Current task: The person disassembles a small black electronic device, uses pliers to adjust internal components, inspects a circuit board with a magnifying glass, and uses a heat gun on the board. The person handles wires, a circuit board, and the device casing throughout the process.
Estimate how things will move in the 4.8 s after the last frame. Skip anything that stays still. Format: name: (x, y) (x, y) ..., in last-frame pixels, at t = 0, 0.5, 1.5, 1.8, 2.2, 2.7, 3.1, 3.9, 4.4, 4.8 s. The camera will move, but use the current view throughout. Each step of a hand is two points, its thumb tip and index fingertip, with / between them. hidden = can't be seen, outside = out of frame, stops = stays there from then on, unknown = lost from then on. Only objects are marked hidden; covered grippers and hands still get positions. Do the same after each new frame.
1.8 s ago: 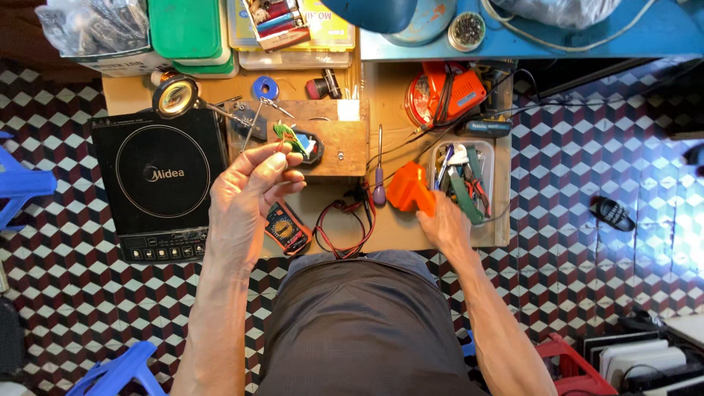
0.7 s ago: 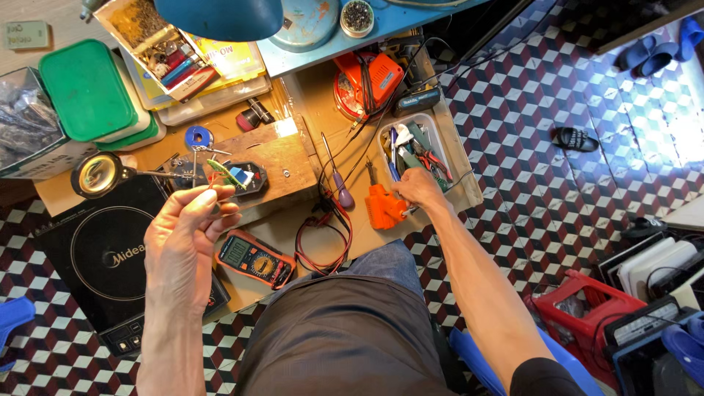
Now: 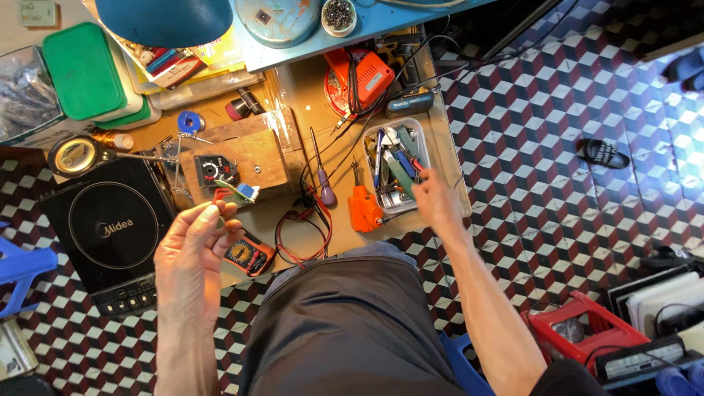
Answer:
small green circuit board with wires: (238, 191) (285, 179) (264, 169) (266, 173) (264, 172) (263, 174) (283, 189) (271, 198) stops
orange-handled cutting pliers: hidden hidden (325, 192) (332, 196) (324, 188) (328, 178) (334, 185) (339, 192) (381, 166) (341, 169)
wooden block: (244, 165) (244, 165) (244, 165) (244, 165) (244, 165) (244, 165) (248, 172) (272, 172) (278, 167) (278, 164)
left hand: (208, 214)/(215, 205) (264, 204)/(268, 191) (262, 191)/(272, 175) (264, 195)/(271, 177) (261, 197)/(269, 183) (260, 201)/(268, 190) (262, 204)/(272, 191) (245, 171)/(250, 158) stops
right hand: (413, 186)/(422, 173) (395, 190)/(395, 188) (311, 211)/(313, 216) (319, 215)/(331, 213) (326, 206)/(330, 207) (342, 194)/(356, 202) (348, 196)/(363, 203) (344, 204)/(358, 210) (367, 178)/(371, 190) (313, 187)/(323, 190)

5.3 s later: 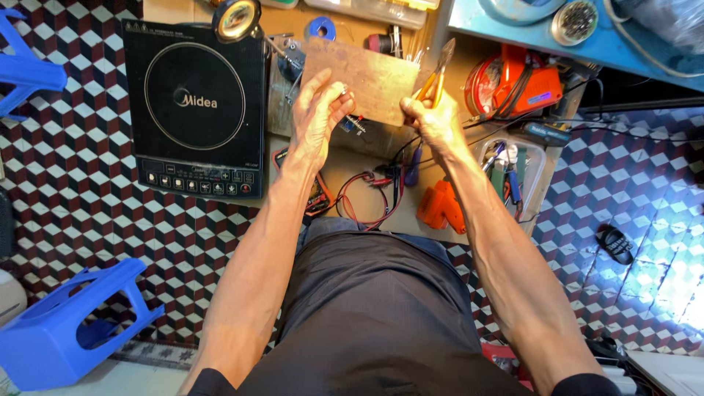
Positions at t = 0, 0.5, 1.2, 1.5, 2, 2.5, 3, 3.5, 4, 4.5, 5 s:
small green circuit board with wires: (352, 124) (356, 123) (375, 66) (367, 72) (370, 77) (370, 69) (371, 73) (374, 73) (372, 75) stops
orange-handled cutting pliers: (437, 77) (476, 154) (411, 112) (383, 114) (379, 113) (345, 102) (340, 102) (337, 100) (336, 100) (337, 100) (337, 107)
left hand: (338, 88)/(330, 73) (342, 100)/(341, 88) (332, 75)/(334, 62) (330, 91)/(331, 80) (331, 84)/(334, 75) (322, 81)/(334, 78) (326, 84)/(335, 80) (330, 86)/(338, 83) (326, 84)/(335, 81) (325, 92)/(337, 85) (327, 89)/(336, 87)
right hand: (404, 102)/(413, 107) (463, 158)/(449, 169) (395, 134)/(398, 148) (380, 140)/(385, 159) (387, 140)/(397, 157) (352, 127)/(352, 123) (348, 122)/(359, 136) (343, 114)/(354, 137) (346, 118)/(359, 140) (347, 119)/(360, 142) (347, 123)/(351, 145)

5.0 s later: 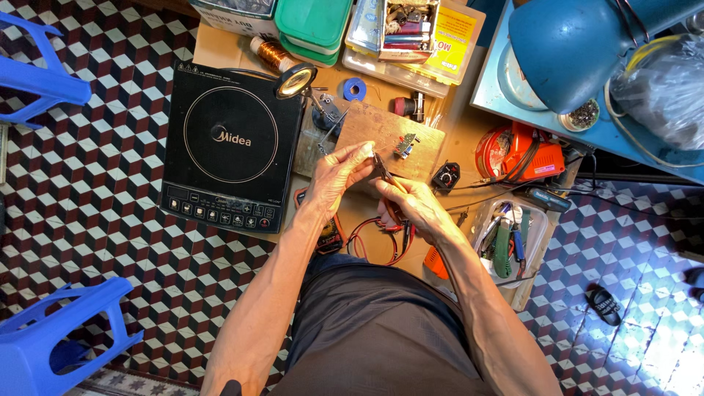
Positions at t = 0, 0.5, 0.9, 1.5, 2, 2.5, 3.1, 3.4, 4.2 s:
orange soldering gun: (437, 261) (437, 261) (437, 261) (437, 252) (488, 262) (484, 211) (476, 202) (469, 202) (456, 205)
orange-handled cutting pliers: (384, 176) (506, 245) (536, 238) (505, 238) stops
left hand: (364, 151)/(369, 147) (369, 157)/(373, 148) (376, 153)/(378, 153) (373, 145)/(385, 149) (380, 148)/(379, 141) (376, 140)/(390, 149) (384, 162)/(386, 147) (381, 163)/(384, 147) (387, 167)/(385, 155)
right hand: (381, 183)/(381, 201) (488, 251)/(486, 264) (503, 240)/(527, 236) (455, 265)/(455, 247) (483, 292)/(504, 250) (442, 226)/(444, 225) (435, 219)/(437, 212) (429, 219)/(430, 213) (420, 218)/(421, 216)

